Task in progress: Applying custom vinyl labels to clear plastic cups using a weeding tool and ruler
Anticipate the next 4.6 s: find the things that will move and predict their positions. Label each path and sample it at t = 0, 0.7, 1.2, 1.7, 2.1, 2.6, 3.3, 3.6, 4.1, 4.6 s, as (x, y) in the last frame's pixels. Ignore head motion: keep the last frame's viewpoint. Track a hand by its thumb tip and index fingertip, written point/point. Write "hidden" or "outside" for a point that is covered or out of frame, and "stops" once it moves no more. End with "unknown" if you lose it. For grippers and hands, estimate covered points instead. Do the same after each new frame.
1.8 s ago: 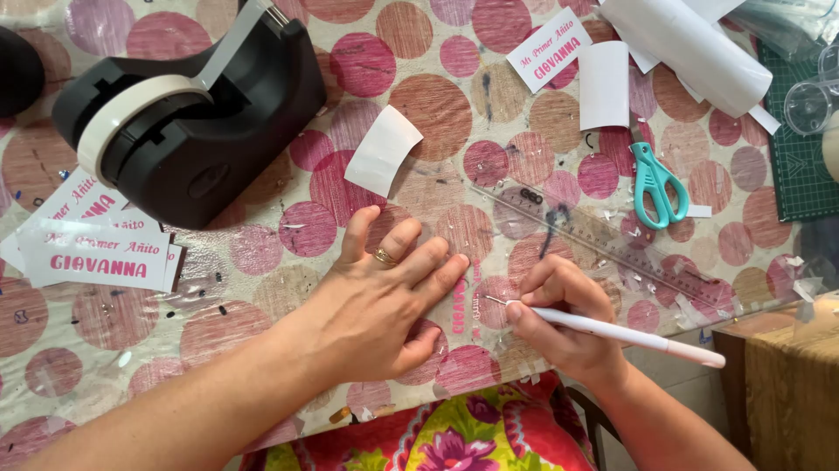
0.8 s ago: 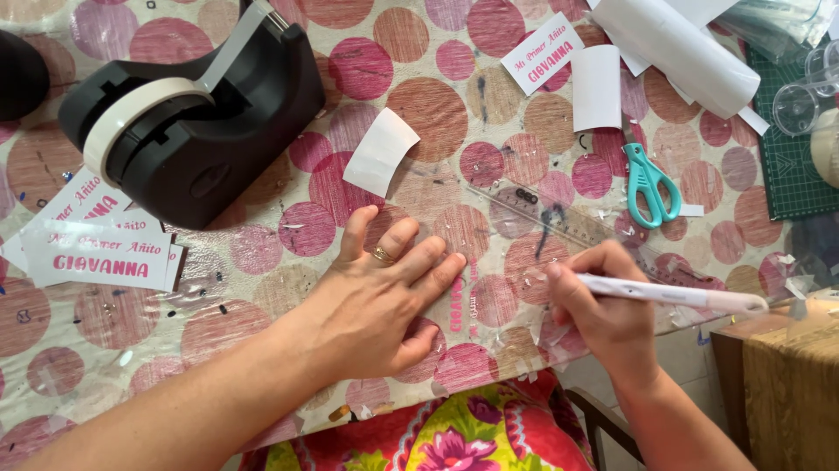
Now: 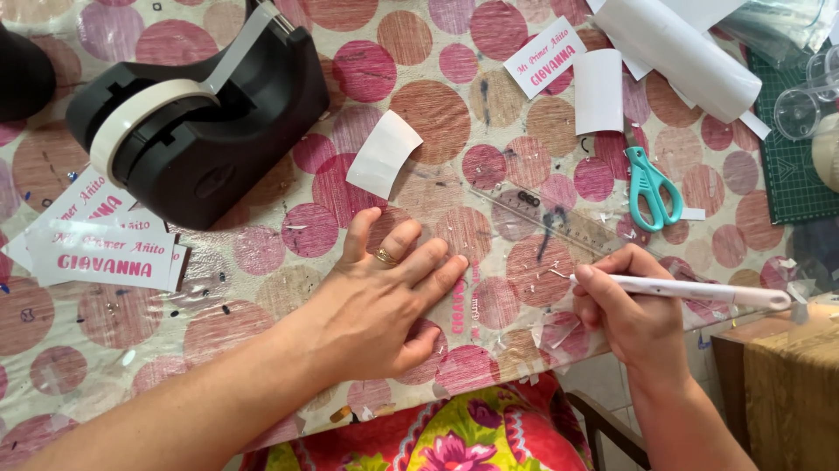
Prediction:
white weeding tool: (671, 288) (652, 332) (679, 324) (688, 293) (633, 359) (727, 335) (630, 325) (600, 325) (597, 332) (601, 332)
right hand: (586, 269)/(603, 282) (572, 291)/(592, 295) (597, 301)/(616, 306) (631, 262)/(617, 276) (580, 319)/(593, 304) (672, 296)/(672, 316) (539, 313)/(553, 305) (509, 313)/(535, 314) stops

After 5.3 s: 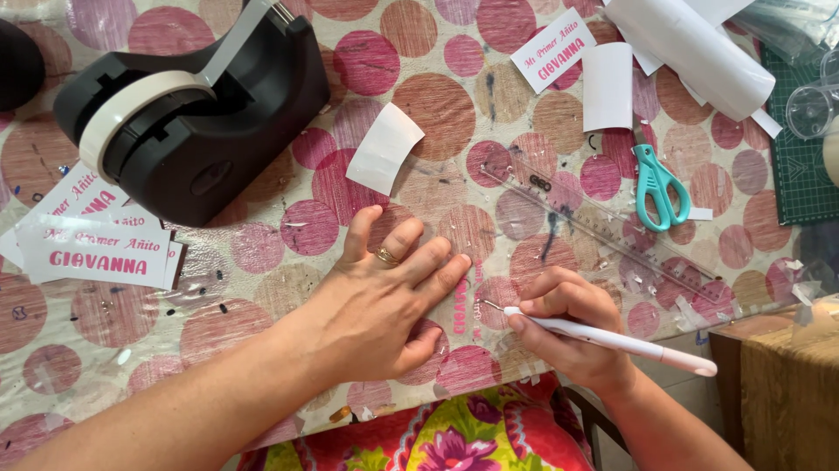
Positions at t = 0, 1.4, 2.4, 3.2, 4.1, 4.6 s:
white weeding tool: (604, 338) (609, 339) (613, 339) (610, 341) (614, 343) (643, 320)
right hand: (510, 319)/(532, 317) (512, 320)/(534, 319) (515, 317)/(540, 319) (514, 317)/(537, 318) (519, 315)/(541, 318) (550, 297)/(573, 302)

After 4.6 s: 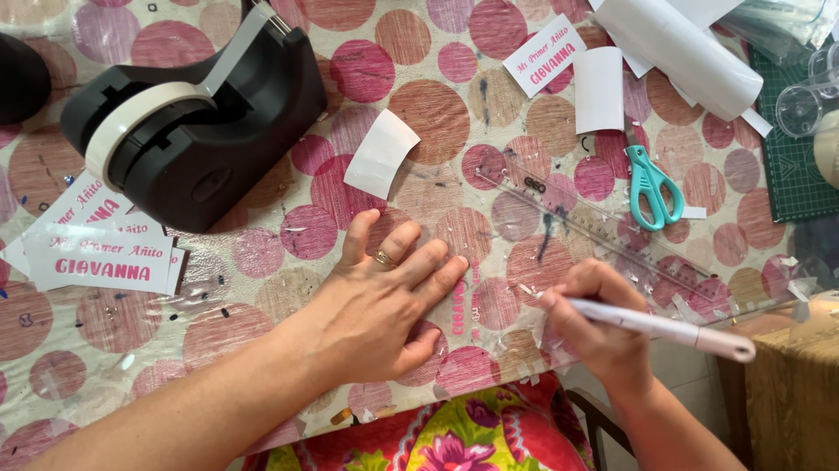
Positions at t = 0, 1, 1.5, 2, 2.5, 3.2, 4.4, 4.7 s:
white weeding tool: (636, 321) (667, 321) (727, 338) (653, 378) (594, 349) (593, 351) (597, 352) (601, 352)
right hand: (544, 299)/(567, 304) (585, 298)/(589, 295) (649, 286)/(657, 294) (559, 343)/(575, 340) (507, 327)/(538, 333) stops

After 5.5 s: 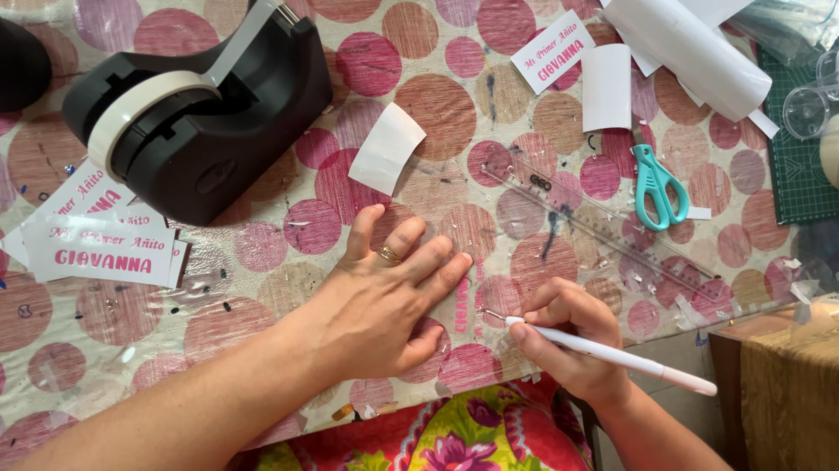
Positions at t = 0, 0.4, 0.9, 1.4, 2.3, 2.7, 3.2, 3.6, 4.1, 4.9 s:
white weeding tool: (603, 352) (604, 352) (603, 353) (606, 353) (607, 352) (611, 352) (619, 355) (612, 351) (613, 350) (646, 352)
right hand: (512, 326)/(543, 331) (514, 326)/(544, 331) (512, 328)/(545, 332) (513, 326)/(544, 333) (516, 325)/(549, 333) (521, 324)/(549, 329) (527, 319)/(556, 330) (522, 318)/(552, 326) (522, 318)/(552, 327) (551, 312)/(579, 331)

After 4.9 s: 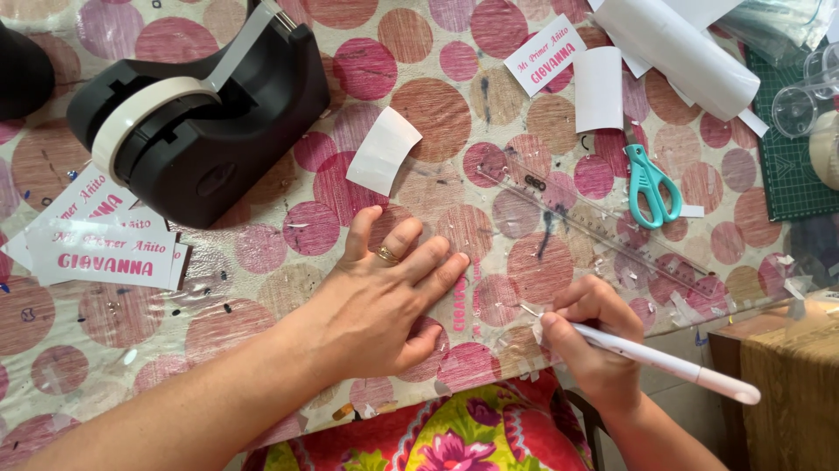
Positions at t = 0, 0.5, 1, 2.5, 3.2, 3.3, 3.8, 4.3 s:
white weeding tool: (638, 352) (630, 328) (640, 333) (603, 342) stops
right hand: (545, 313)/(573, 332) (546, 304)/(571, 314) (564, 295)/(585, 290) (515, 323)/(538, 328) stops

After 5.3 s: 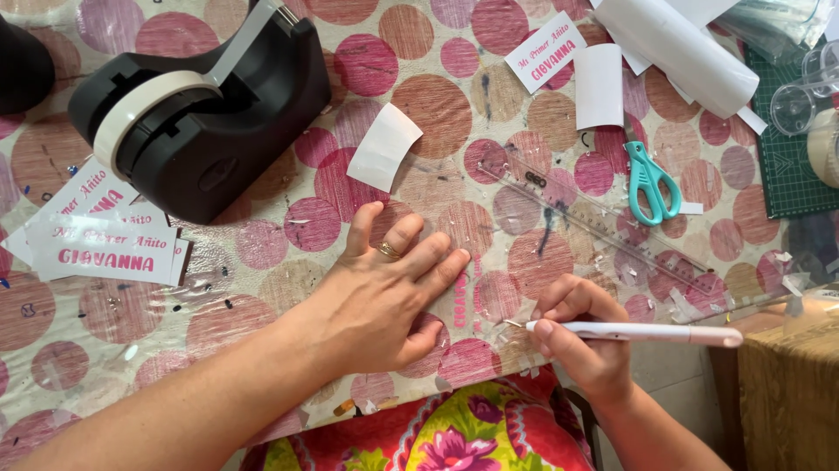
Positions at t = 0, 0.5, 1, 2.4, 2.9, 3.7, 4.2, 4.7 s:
white weeding tool: (624, 331) (539, 373) (519, 373) (521, 373) (506, 373) (641, 376) (614, 338) (611, 343)
right hand: (540, 324)/(560, 327) (498, 328)/(501, 305) (487, 315)/(487, 306) (488, 315)/(489, 302) (487, 306)/(484, 296) (551, 330)/(564, 326) (531, 316)/(548, 321) (527, 318)/(545, 326)

